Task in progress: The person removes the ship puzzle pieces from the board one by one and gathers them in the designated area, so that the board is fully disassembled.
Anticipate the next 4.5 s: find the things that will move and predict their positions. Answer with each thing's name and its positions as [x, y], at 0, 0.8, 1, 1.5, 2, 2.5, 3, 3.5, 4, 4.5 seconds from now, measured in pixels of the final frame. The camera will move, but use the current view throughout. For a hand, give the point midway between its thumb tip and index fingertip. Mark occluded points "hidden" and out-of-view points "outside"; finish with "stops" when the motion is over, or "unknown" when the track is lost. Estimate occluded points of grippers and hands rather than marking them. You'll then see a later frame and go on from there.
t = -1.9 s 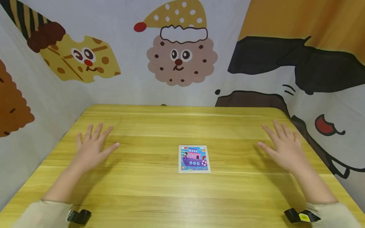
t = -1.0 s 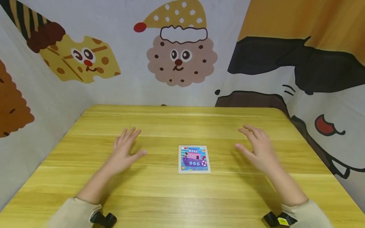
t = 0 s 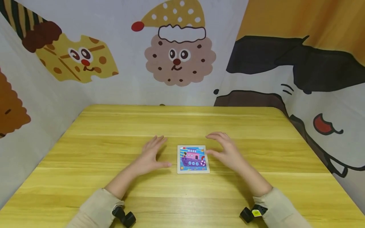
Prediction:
left hand: [170, 151] [179, 155] [179, 156] unknown
right hand: [207, 145] [188, 150] [186, 152] [182, 152] stops

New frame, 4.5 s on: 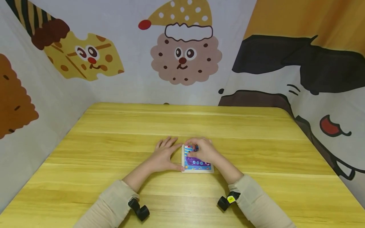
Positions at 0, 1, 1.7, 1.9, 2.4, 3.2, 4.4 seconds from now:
blue-and-white striped corner puzzle piece: [188, 150] [188, 150] [192, 147] [196, 146] [210, 145] [220, 145] [220, 147]
right hand: [186, 150] [188, 149] [192, 145] [197, 144] [212, 144] [222, 144] [222, 146]

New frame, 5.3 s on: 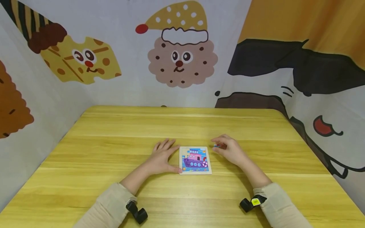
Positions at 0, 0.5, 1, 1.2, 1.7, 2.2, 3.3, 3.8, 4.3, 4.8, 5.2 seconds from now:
right hand: [213, 145] [202, 150] [197, 153] [195, 153] [191, 153] [191, 154] [191, 154] [191, 154] [192, 152] [192, 152] [194, 150]

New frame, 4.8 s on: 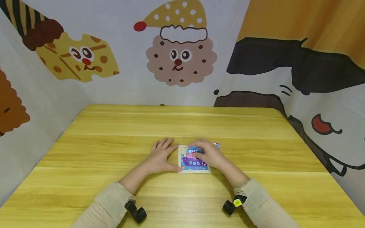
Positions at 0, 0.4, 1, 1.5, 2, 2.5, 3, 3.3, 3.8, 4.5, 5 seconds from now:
puzzle piece with ship cabin windows: [192, 151] [193, 151] [198, 147] [210, 142] [221, 141] [227, 143] [229, 145] stops
right hand: [191, 151] [193, 149] [199, 145] [211, 140] [223, 139] [230, 142] [231, 143] [230, 145] [230, 146] [226, 140] [216, 143]

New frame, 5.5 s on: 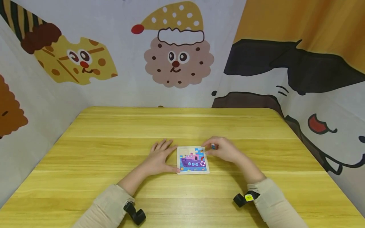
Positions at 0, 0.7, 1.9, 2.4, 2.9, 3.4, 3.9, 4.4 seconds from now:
blue sky corner puzzle piece: [200, 151] [200, 151] [200, 153] [199, 153] [198, 154] [197, 154] [200, 151] [210, 146]
right hand: [205, 151] [200, 157] [200, 156] [199, 158] [198, 158] [197, 155] [202, 151] [212, 145]

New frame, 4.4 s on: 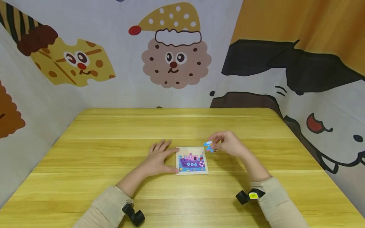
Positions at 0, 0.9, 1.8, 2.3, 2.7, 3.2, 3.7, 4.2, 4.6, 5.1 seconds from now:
blue sky corner puzzle piece: [209, 146] [233, 141] [237, 146] stops
right hand: [211, 145] [235, 140] [239, 144] [238, 146] [239, 146] [234, 141] [221, 141] [206, 146] [196, 152] [189, 157]

